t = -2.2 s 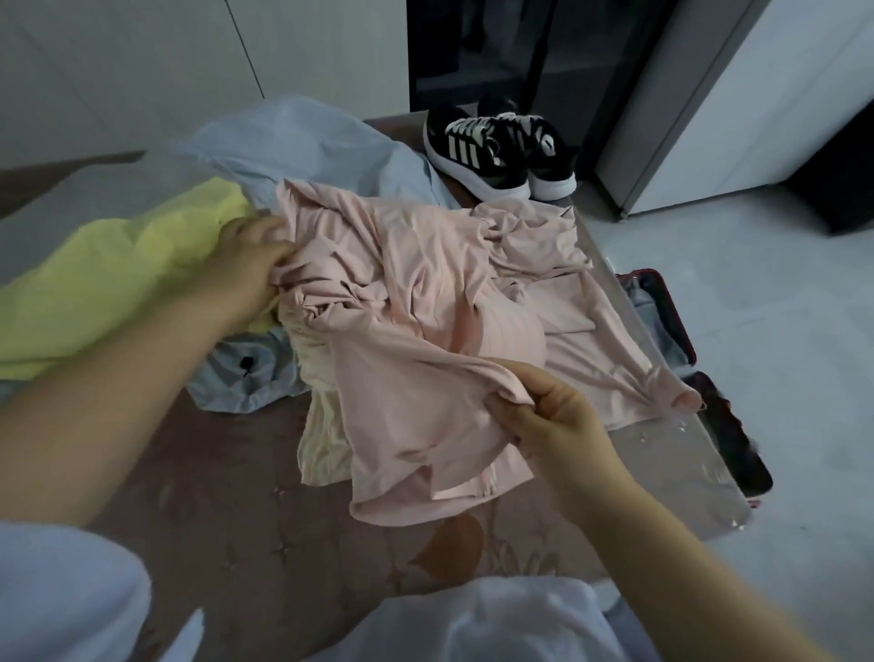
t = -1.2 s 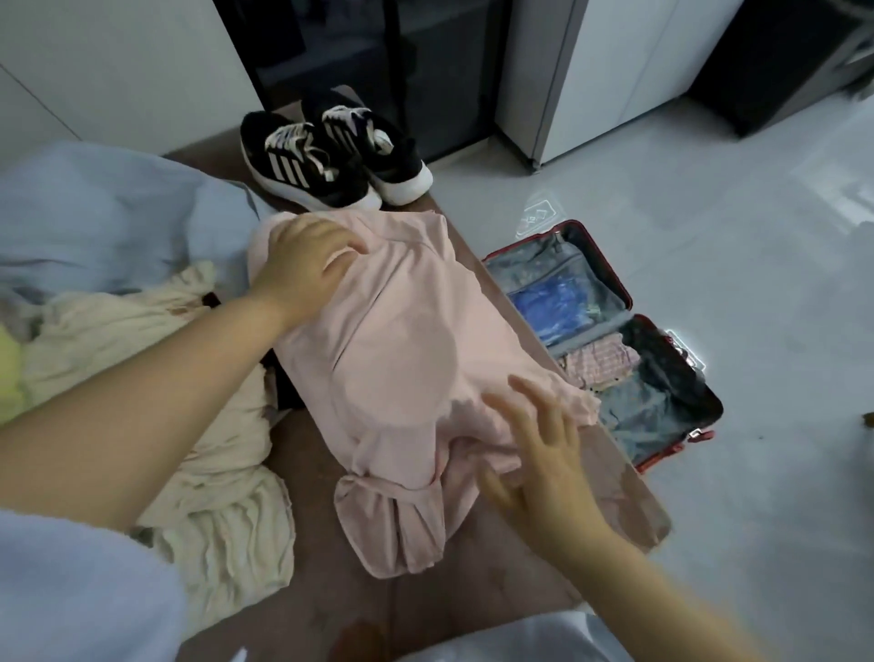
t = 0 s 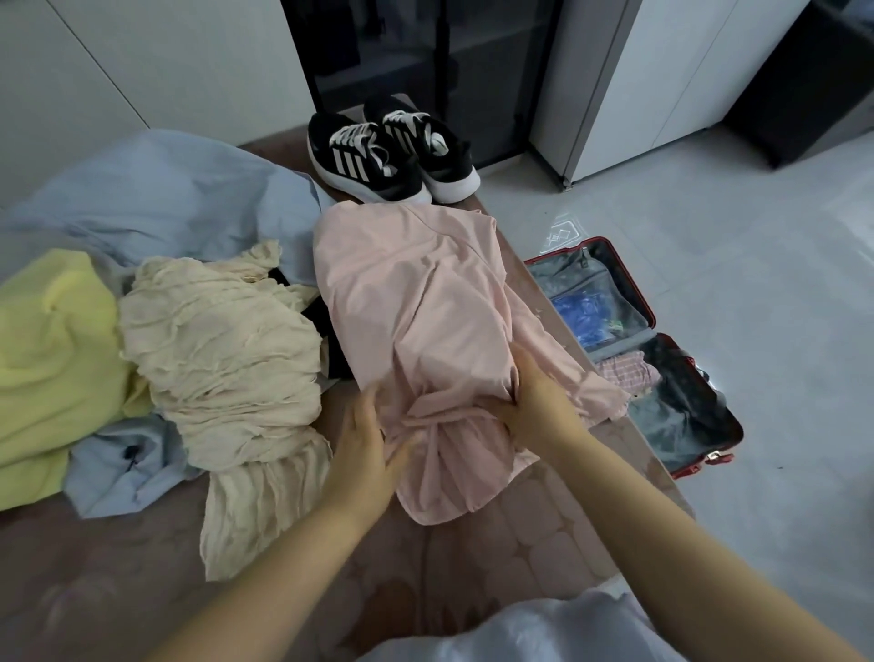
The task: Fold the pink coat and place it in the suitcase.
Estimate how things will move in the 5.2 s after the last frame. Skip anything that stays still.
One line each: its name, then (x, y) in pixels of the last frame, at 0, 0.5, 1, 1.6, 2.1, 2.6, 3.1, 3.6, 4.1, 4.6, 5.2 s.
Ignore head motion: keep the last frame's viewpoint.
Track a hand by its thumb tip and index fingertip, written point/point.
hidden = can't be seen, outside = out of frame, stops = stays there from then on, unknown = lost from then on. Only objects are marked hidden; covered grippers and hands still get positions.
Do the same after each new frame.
pink coat: (440, 348) (441, 369) (434, 371) (434, 361) (441, 376) (450, 369) (453, 265) (483, 397) (489, 393) (492, 386) (468, 398)
left hand: (430, 428)/(383, 381) (377, 594)/(411, 540) (395, 598)/(404, 578) (465, 410)/(470, 360) (531, 341)/(528, 301) (360, 236)/(322, 236) (343, 196)/(338, 172) (412, 499)/(425, 467) (503, 437)/(473, 371) (470, 390)/(418, 334) (426, 401)/(389, 406)
right hand: (472, 397)/(496, 352) (573, 466)/(554, 395) (539, 415)/(523, 412) (515, 382)/(531, 378) (549, 349)/(560, 333) (448, 259)/(477, 233) (529, 200)/(535, 180) (570, 420)/(563, 410) (503, 463)/(513, 347) (521, 375)/(566, 309) (506, 393)/(556, 353)

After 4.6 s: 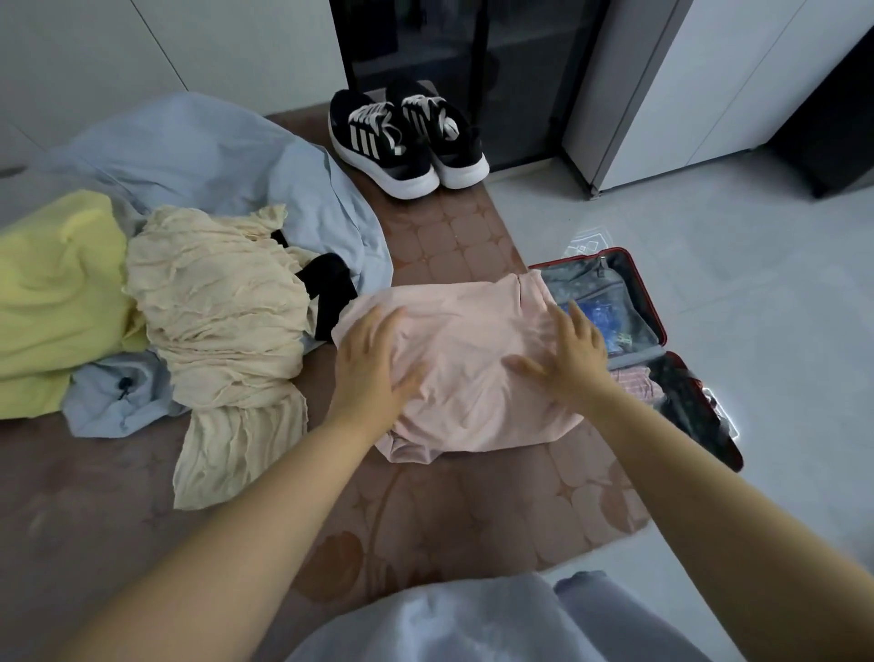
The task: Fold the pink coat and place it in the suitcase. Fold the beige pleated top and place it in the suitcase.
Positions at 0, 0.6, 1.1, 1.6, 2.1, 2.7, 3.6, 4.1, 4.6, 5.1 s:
pink coat: (467, 366) (445, 376) (555, 400) (764, 434) (625, 437) (567, 418) (627, 441) (627, 441) hidden hidden
beige pleated top with black collar: (225, 334) (225, 334) (225, 334) (225, 334) (225, 334) (225, 334) (225, 334) (225, 334) (225, 334) (244, 358)
left hand: (439, 362)/(399, 305) (400, 371)/(366, 373) (530, 377)/(489, 366) (730, 429)/(675, 401) (610, 438)/(584, 413) (548, 427)/(544, 407) (724, 423)/(702, 379) (500, 492)/(470, 439) (279, 426)/(264, 368) (263, 287)/(242, 231)
right hand: (496, 357)/(552, 301) (479, 373)/(537, 344) (606, 401)/(631, 401) (802, 425)/(814, 423) (642, 424)/(650, 408) (592, 429)/(585, 402) (700, 430)/(712, 388) (528, 499)/(523, 436) (359, 445)/(373, 395) (326, 367)/(343, 333)

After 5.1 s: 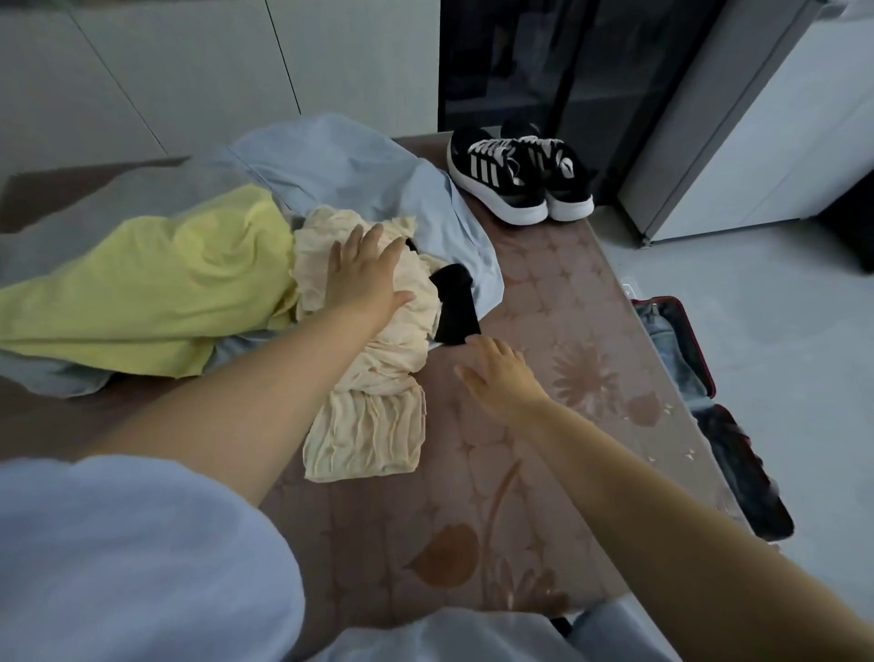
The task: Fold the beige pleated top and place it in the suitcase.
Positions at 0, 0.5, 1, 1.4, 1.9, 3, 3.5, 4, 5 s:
beige pleated top with black collar: (376, 348) (373, 338) (410, 398) (420, 399) (481, 405) (470, 431) (442, 372) (419, 347) (439, 351)
left hand: (409, 286)/(398, 234) (407, 325)/(407, 311) (489, 461)/(498, 440) (420, 401)/(400, 395) (431, 332)/(446, 278) (456, 332)/(441, 316) (415, 207)/(401, 212) (399, 317)/(401, 281) (395, 310)/(377, 333)
right hand: (459, 365)/(469, 337) (473, 301)/(472, 324) (490, 325)/(494, 335) (507, 333)/(515, 302) (623, 349)/(633, 330) (665, 370)/(652, 370) (611, 241)/(621, 230) (491, 316)/(476, 282) (519, 329)/(543, 289)

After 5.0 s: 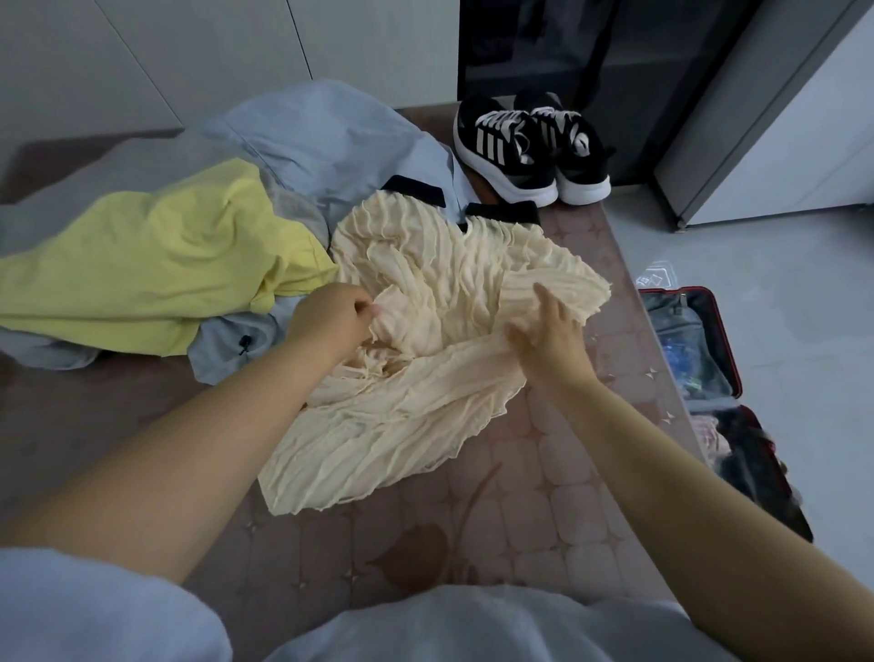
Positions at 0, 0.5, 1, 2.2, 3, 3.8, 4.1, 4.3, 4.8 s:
beige pleated top with black collar: (430, 341) (436, 335) (441, 343) (468, 377) (476, 366) (439, 372) (444, 379) (451, 389) (456, 383)
left hand: (377, 300)/(358, 323) (298, 266)/(296, 276) (288, 344)/(281, 344) (370, 403)/(376, 403) (339, 358)/(329, 351) (203, 235)/(192, 221) (239, 251)/(250, 214) (393, 267)/(395, 241) (326, 299)/(352, 261)
right hand: (508, 326)/(539, 282) (627, 337)/(648, 309) (534, 408)/(523, 396) (630, 470)/(587, 450) (488, 361)/(485, 335) (387, 468)/(349, 417) (332, 459)/(315, 416) (411, 375)/(430, 337) (419, 346)/(448, 292)

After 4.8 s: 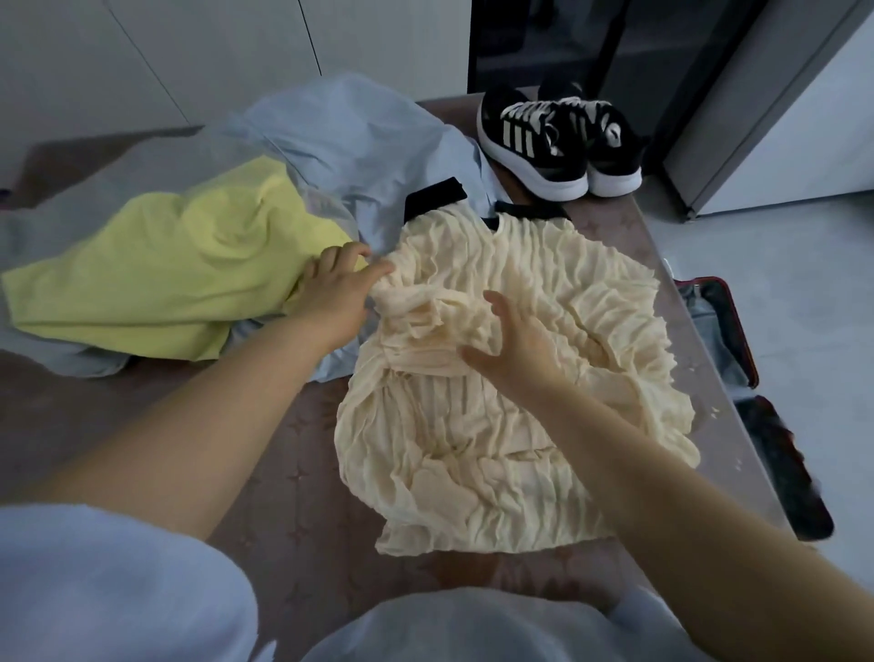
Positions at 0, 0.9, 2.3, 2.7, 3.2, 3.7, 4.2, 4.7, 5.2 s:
beige pleated top with black collar: (498, 382) (495, 383) (516, 372) (515, 375) (503, 373) (512, 372) (508, 380) (514, 374) (508, 408)
left hand: (361, 299)/(387, 259) (396, 200)/(378, 210) (464, 338)/(465, 286) (477, 442)/(456, 378) (402, 468)/(433, 448) (399, 463)/(406, 415) (441, 516)/(431, 466) (385, 461)/(408, 451) (339, 586)/(362, 564)
right hand: (462, 345)/(488, 290) (497, 319)/(500, 292) (618, 321)/(623, 315) (690, 265)/(669, 266) (594, 306)/(611, 289) (686, 282)/(671, 289) (599, 363)/(599, 349) (756, 497)/(763, 497) (716, 511)/(730, 519)

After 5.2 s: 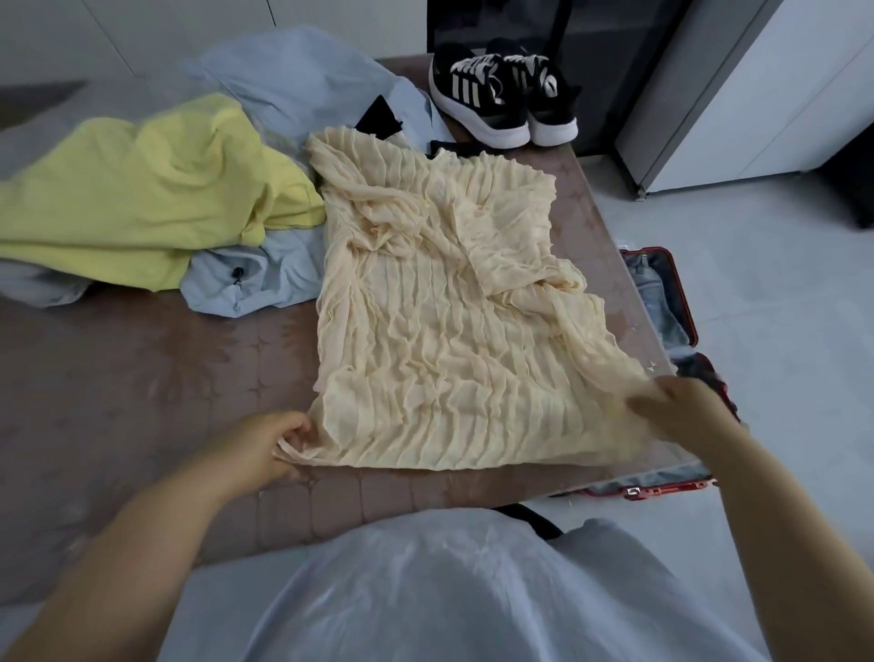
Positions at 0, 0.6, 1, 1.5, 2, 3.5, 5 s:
beige pleated top with black collar: (451, 314) (450, 281) (443, 210) (443, 217) (477, 303) (481, 293) (417, 296)
left hand: (298, 476)/(319, 448) (298, 252)/(296, 260) (305, 99)/(280, 91) (331, 294)/(355, 264) (326, 380)/(371, 365) (328, 173)/(317, 186) (433, 321)/(391, 254)
right hand: (629, 397)/(640, 403) (675, 299)/(643, 286) (574, 152)/(598, 140) (557, 280)/(544, 246) (671, 351)/(626, 352) (628, 202)/(632, 200) (368, 417)/(338, 381)

